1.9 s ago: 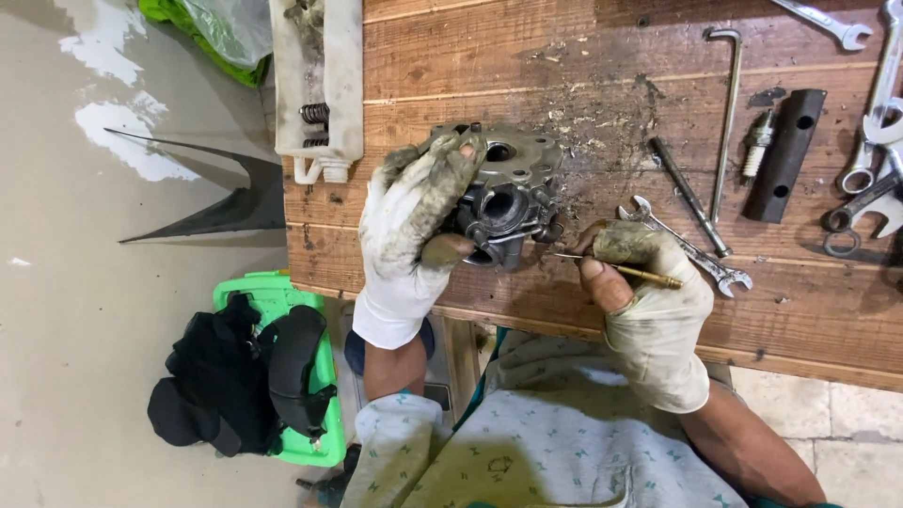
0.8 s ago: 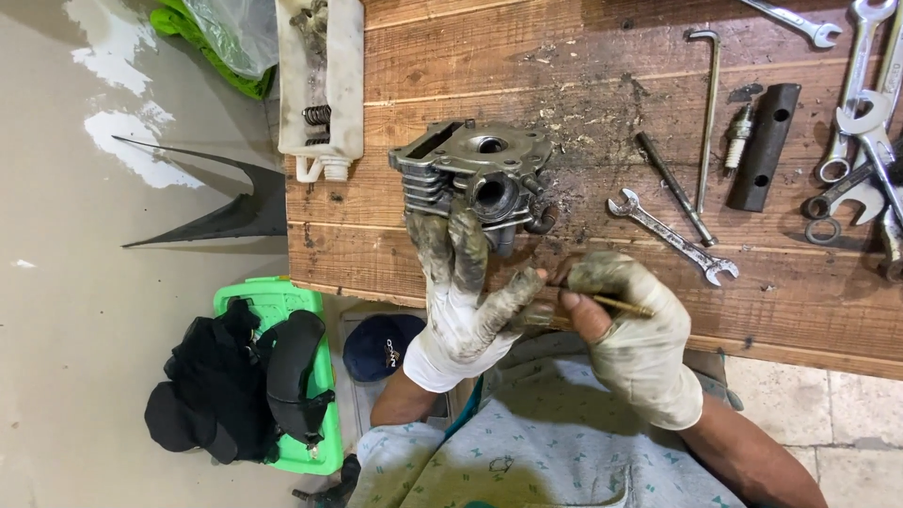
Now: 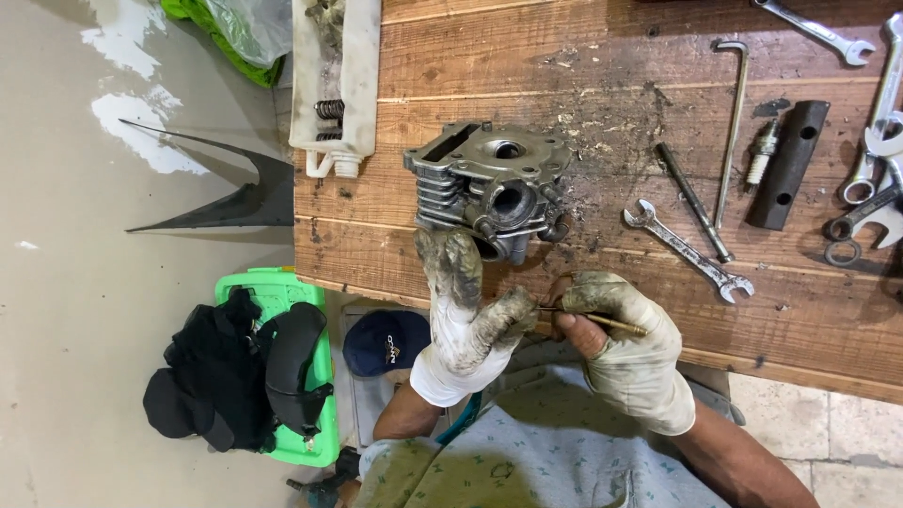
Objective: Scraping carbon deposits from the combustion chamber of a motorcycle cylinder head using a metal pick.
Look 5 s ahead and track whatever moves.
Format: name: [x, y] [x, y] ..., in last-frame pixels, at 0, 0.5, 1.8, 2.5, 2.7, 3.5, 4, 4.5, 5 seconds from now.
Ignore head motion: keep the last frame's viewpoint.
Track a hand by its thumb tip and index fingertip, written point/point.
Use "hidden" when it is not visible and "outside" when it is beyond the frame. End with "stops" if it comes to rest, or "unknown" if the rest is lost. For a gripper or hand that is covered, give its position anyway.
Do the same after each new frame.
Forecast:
thin brass-handled metal pick: [597, 319] [624, 292] [590, 286] [581, 288] stops
left hand: [532, 320]/[533, 290] [491, 294]/[487, 281] [456, 228]/[388, 180] [454, 240]/[401, 202] [450, 241]/[396, 202] [457, 241]/[405, 201] [453, 242]/[403, 206] stops
right hand: [565, 310]/[575, 293] [592, 282]/[603, 273] [563, 275]/[571, 267] [556, 281]/[561, 273] stops

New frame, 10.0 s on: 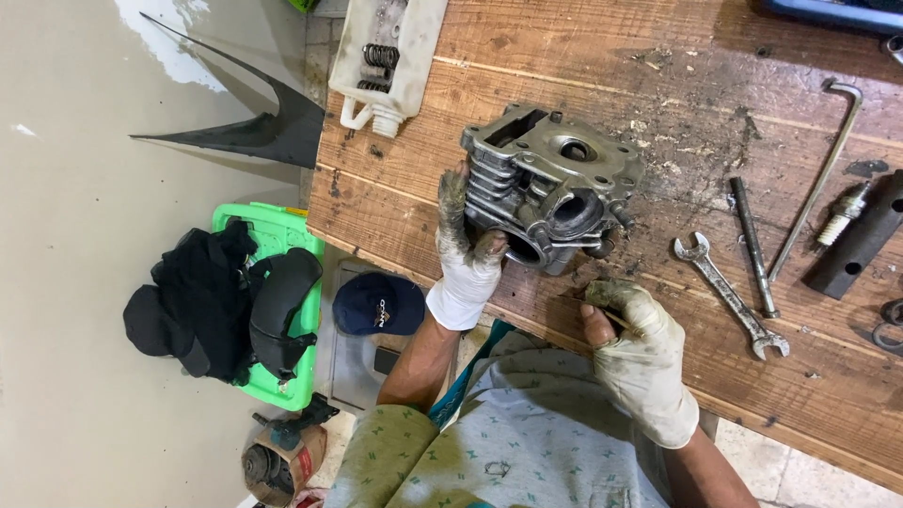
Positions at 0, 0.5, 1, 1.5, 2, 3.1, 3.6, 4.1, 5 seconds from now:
thin brass-handled metal pick: [608, 313] [608, 313] [608, 314] [608, 314] [609, 315] [634, 314] [626, 315] [625, 317] [631, 312]
left hand: [499, 237]/[450, 179] [499, 237]/[449, 179] [503, 239]/[443, 177] [499, 236]/[445, 175] [501, 236]/[450, 176] [498, 238]/[437, 171] [362, 274]/[265, 233] [532, 212]/[525, 121] [535, 234]/[559, 146]
right hand: [598, 304]/[595, 297] [597, 303]/[594, 302] [594, 306]/[595, 297] [592, 305]/[595, 300] [592, 306]/[594, 300] [615, 303]/[622, 289] [605, 305]/[607, 294] [609, 308]/[608, 296] [615, 303]/[617, 294]

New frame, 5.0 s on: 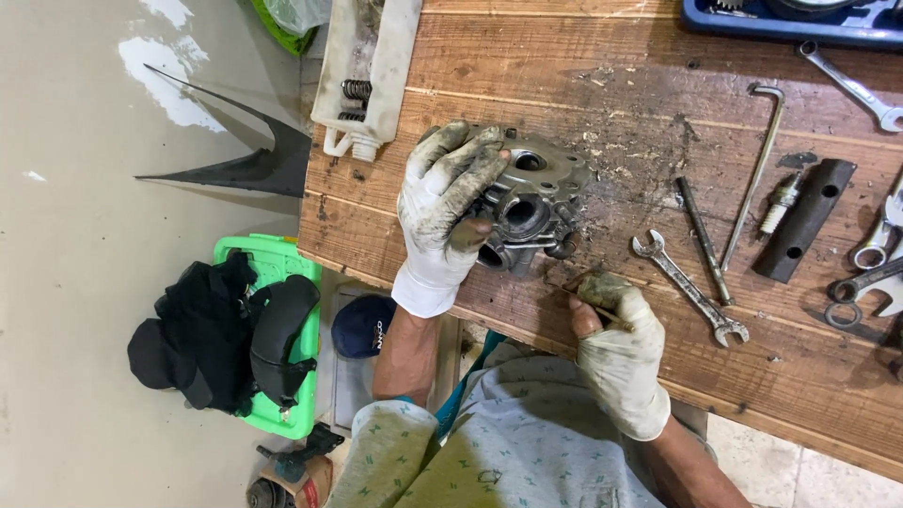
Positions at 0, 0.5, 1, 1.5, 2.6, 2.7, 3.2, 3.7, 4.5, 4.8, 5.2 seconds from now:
thin brass-handled metal pick: [597, 308] [628, 268] [603, 251] [599, 244] hidden hidden [571, 263] [581, 266] [578, 276] stops
left hand: [481, 232]/[503, 156] [493, 196]/[508, 150] [488, 165]/[502, 135] [498, 163]/[505, 139] [492, 170]/[500, 140] [493, 168]/[500, 138] [495, 174]/[501, 144] [492, 182]/[501, 148] stops
right hand: [582, 301]/[583, 291] [594, 253]/[606, 249] [575, 221]/[576, 219] [585, 222]/[583, 221] [573, 256]/[573, 252] [566, 260]/[565, 255] [567, 250]/[560, 248] [560, 249]/[560, 249] [547, 253]/[553, 250] stops

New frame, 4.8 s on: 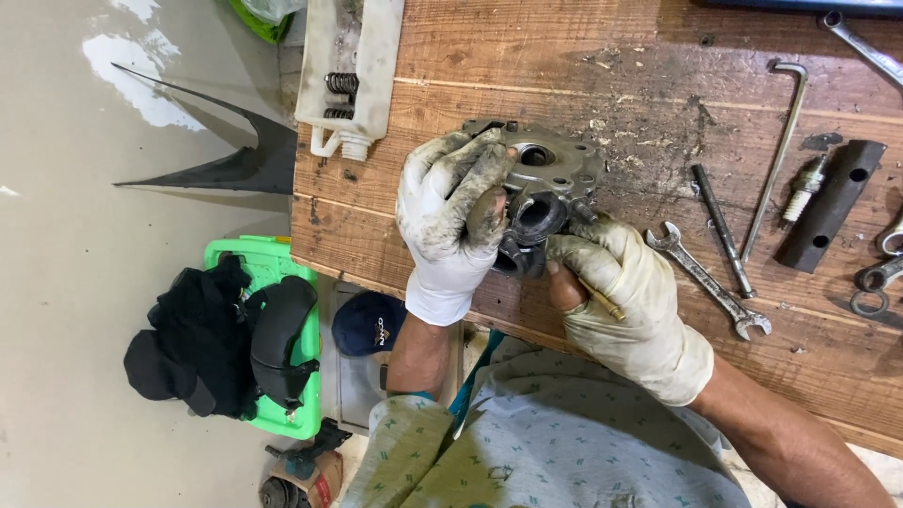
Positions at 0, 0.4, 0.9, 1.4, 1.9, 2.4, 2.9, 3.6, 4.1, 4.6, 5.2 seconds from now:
grey metal cylinder head: [523, 195] [525, 193] [529, 192] [529, 191] [528, 192] [533, 199] [535, 204] [532, 196] [529, 199] [516, 184] [513, 159]
thin brass-handled metal pick: [588, 286] [592, 282] [600, 281] [629, 253] [617, 263] [611, 275] [613, 270] [604, 264] [596, 270] [628, 250] [587, 223]
left hand: [499, 194]/[506, 155] [499, 195]/[506, 154] [499, 193]/[500, 158] [495, 209]/[498, 170] [490, 211]/[497, 176] [498, 219]/[502, 182] [499, 222]/[504, 187] [489, 192]/[499, 170] [488, 186]/[497, 168] [477, 127]/[477, 135] [485, 85]/[479, 97]
right hand: [553, 261]/[555, 255] [559, 260]/[559, 251] [571, 257]/[568, 243] [602, 242]/[593, 232] [585, 251]/[588, 242] [575, 270]/[573, 262] [577, 272]/[578, 258] [578, 249]/[577, 238] [576, 240]/[569, 234] [601, 220]/[598, 216] [559, 188]/[548, 174]

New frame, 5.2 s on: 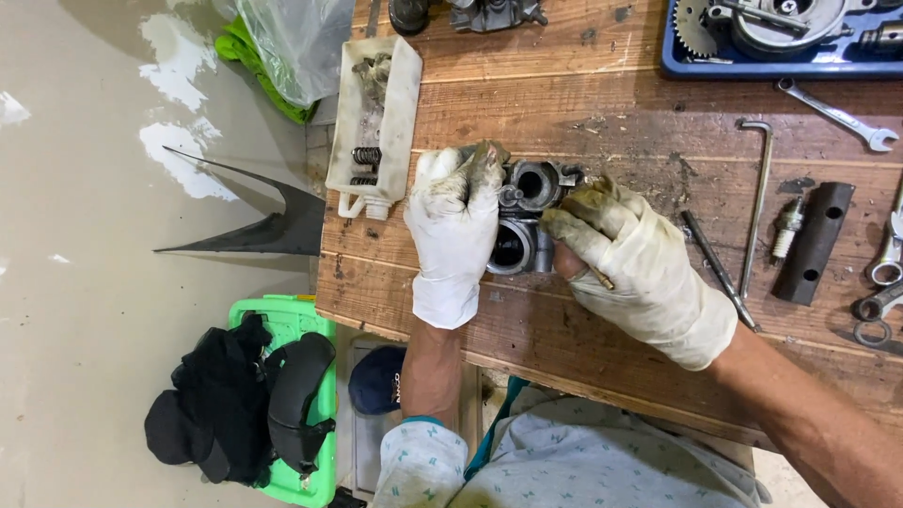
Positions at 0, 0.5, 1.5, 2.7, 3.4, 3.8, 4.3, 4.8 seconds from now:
grey metal cylinder head: [518, 212] [518, 213] [526, 218] [525, 228] stops
thin brass-handled metal pick: [587, 264] [586, 264] [597, 279] [615, 295] [601, 315] [600, 302] [605, 302] [603, 309]
left hand: [490, 152]/[486, 162] [489, 157]/[487, 163] [497, 162]/[496, 165] [483, 222]/[499, 209] stops
right hand: [560, 234]/[548, 223] [550, 237]/[542, 224] [563, 249]/[554, 234] [583, 284]/[574, 281] [577, 286]/[573, 281] [574, 288]/[563, 287] [566, 297]/[566, 287] [582, 292]/[579, 286]

